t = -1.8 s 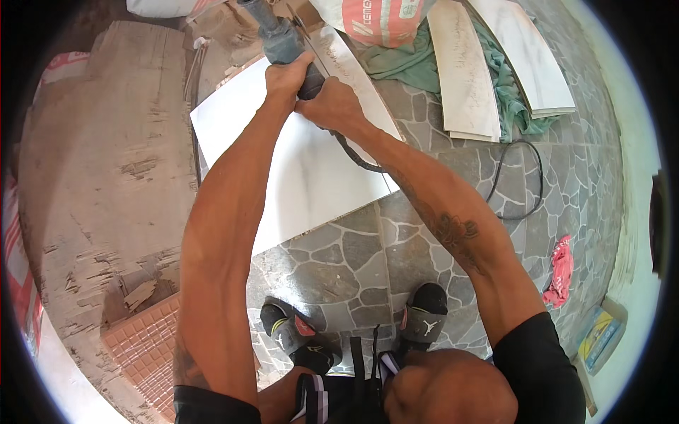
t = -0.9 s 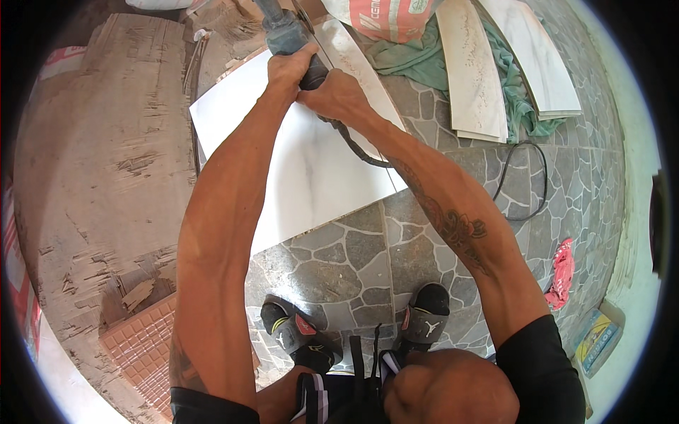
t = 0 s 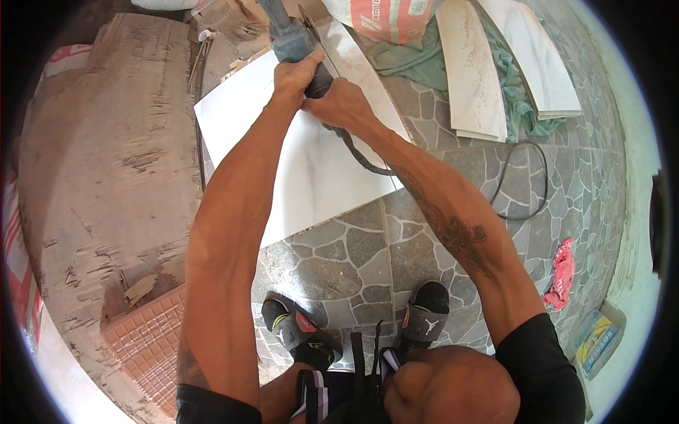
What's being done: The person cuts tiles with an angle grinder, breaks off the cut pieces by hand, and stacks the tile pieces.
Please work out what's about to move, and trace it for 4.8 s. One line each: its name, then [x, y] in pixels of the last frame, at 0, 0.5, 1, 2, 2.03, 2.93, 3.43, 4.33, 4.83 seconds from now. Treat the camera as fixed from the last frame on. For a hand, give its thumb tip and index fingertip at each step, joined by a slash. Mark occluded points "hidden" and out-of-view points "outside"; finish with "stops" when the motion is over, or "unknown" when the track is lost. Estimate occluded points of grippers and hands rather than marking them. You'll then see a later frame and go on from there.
angle grinder: [295, 48] [301, 56] [308, 66] [319, 90] [320, 92] [330, 109] [336, 123] [349, 150] [356, 160]
left hand: [322, 56]/[309, 68] [329, 62]/[313, 75] [335, 74]/[318, 86] [345, 99]/[329, 110] [346, 101]/[330, 111] [353, 121]/[337, 131] [357, 135]/[342, 146] [367, 162]/[355, 173] [373, 171]/[359, 179]
right hand: [298, 108]/[323, 108] [307, 114]/[330, 118] [310, 129]/[337, 129] [324, 158]/[355, 145] [324, 158]/[357, 146] [338, 179]/[368, 164] [346, 197]/[374, 181] [360, 223]/[388, 202] [365, 233]/[392, 213]

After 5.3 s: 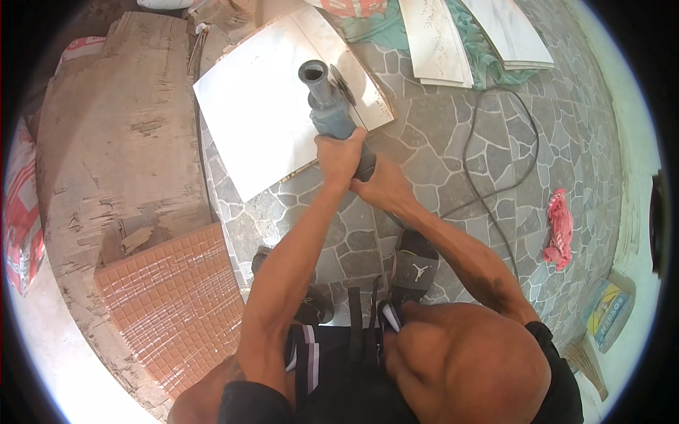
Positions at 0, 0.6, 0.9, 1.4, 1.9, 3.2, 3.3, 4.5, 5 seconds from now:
angle grinder: [334, 123] [336, 126] [342, 137] [341, 135] [345, 142] [349, 150] [350, 152] [355, 157] [349, 150]
left hand: [351, 131]/[338, 141] [355, 135]/[342, 145] [369, 144]/[339, 150] [366, 142]/[337, 149] [371, 150]/[342, 154] [372, 154]/[342, 155] [373, 156]/[344, 156] stops
right hand: [346, 182]/[366, 167] [350, 183]/[371, 173] [356, 196]/[378, 179] [353, 195]/[378, 180] [357, 202]/[379, 184] [360, 207]/[382, 189] [361, 209]/[383, 191] [364, 215]/[390, 194] [361, 214]/[386, 191]

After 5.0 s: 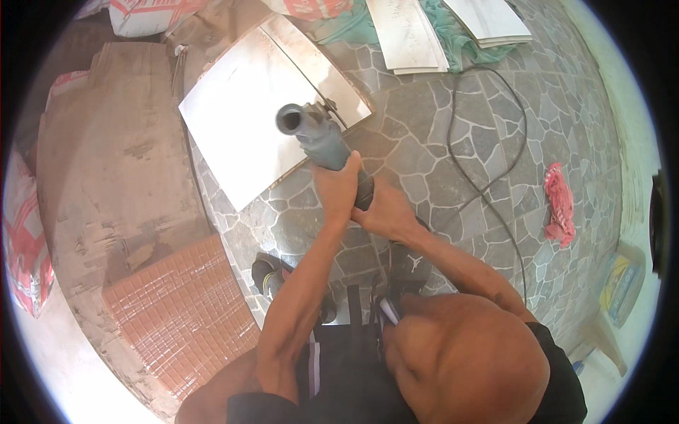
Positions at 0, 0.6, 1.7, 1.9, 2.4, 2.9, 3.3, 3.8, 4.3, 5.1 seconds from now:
angle grinder: [329, 149] [338, 123] [525, 156] [526, 159] [521, 158] [521, 156] [526, 144] stops
white marble-look tile: [255, 113] [255, 113] [255, 113] [255, 113] [261, 111] [249, 107] [234, 109] [254, 86] [462, 51] outside
left hand: [356, 155]/[333, 155] [356, 126]/[331, 124] [247, 150]/[234, 144] [233, 163]/[212, 164] [214, 161]/[226, 173] [192, 157]/[208, 163] [164, 146]/[177, 158] [151, 159]/[168, 174] [325, 47]/[349, 71] [374, 66]/[355, 69]
right hand: [350, 211]/[373, 186] [350, 192]/[369, 172] [510, 185]/[528, 184] [511, 185]/[534, 185] [509, 182]/[533, 186] [509, 181]/[536, 182] [445, 190]/[449, 178] [285, 177]/[264, 188] [489, 106]/[481, 109] outside

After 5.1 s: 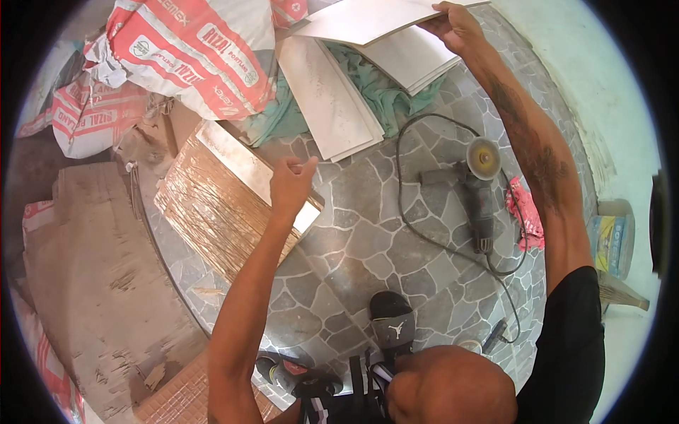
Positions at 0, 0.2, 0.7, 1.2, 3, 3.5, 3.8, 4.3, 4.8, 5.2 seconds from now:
white marble-look tile: [377, 15] [374, 16] [387, 26] [384, 39] [345, 48] stops
narrow white tile strip: [255, 174] [255, 174] [255, 174] [255, 174] [333, 93] [334, 89] [327, 96] stops
white tile with brown ribbed back: [186, 397] [186, 397] [186, 397] [186, 397] [186, 397] outside outside outside [172, 418] [244, 259]
left hand: [310, 159]/[294, 164] [312, 168]/[293, 168] [249, 218]/[232, 216] [276, 201]/[236, 202] [146, 412]/[128, 410] outside outside outside outside [201, 385]/[193, 397]
right hand: [432, 3]/[421, 0] [428, 8]/[417, 4] [433, 20]/[435, 23] [422, 25]/[430, 32] [393, 117]/[389, 108] [391, 121]/[391, 109] [384, 116]/[384, 107] [317, 229]/[304, 210] [259, 304]/[253, 282] [231, 196]/[220, 211]

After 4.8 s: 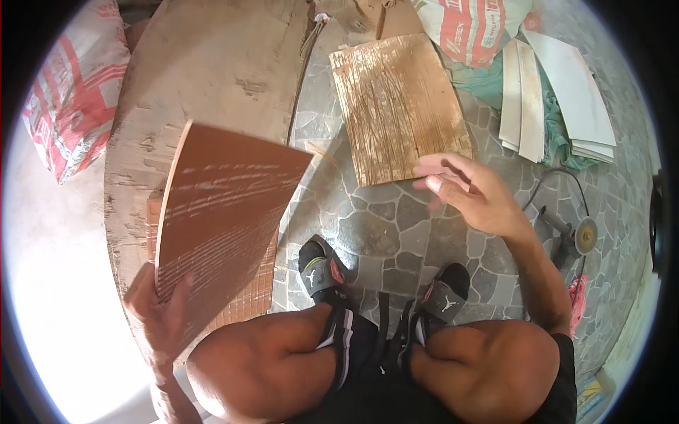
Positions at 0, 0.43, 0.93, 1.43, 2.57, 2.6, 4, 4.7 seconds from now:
white tile with brown ribbed back: [223, 217] [435, 142] [397, 198] [390, 201] [466, 212] [465, 208] [392, 115] [392, 108]
left hand: [182, 283]/[172, 268] [332, 196]/[321, 198] [380, 266]/[384, 258] [387, 267]/[385, 262] [565, 153]/[539, 147] [541, 138]/[521, 135] [318, 118]/[326, 129] [314, 112]/[319, 124]
right hand: [436, 177]/[427, 163] [529, 95]/[479, 94] [507, 204]/[489, 195] [515, 205]/[496, 203] [521, 228]/[512, 207] [523, 231]/[514, 209] [454, 98]/[464, 106] [452, 96]/[462, 107]

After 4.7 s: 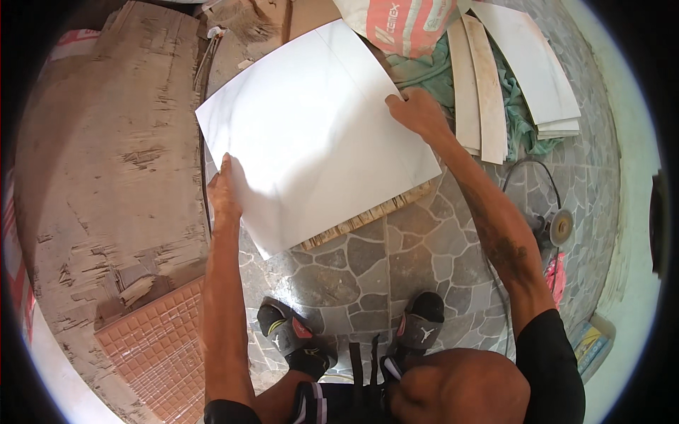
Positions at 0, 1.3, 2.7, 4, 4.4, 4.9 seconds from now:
angle grinder: [550, 240] [550, 240] [453, 207] [298, 71] [300, 47] [299, 41]
white tile with brown ribbed back: [315, 136] [317, 155] stops
left hand: [226, 156]/[235, 166] [224, 167]/[200, 167] [414, 201]/[412, 162] [322, 70]/[317, 83] [326, 52]/[312, 64] [326, 46]/[313, 58]
right hand: [390, 100]/[402, 109] [519, 268]/[524, 267] [445, 238]/[436, 231] [311, 143]/[339, 120] [305, 107]/[335, 98] [301, 97]/[330, 98]

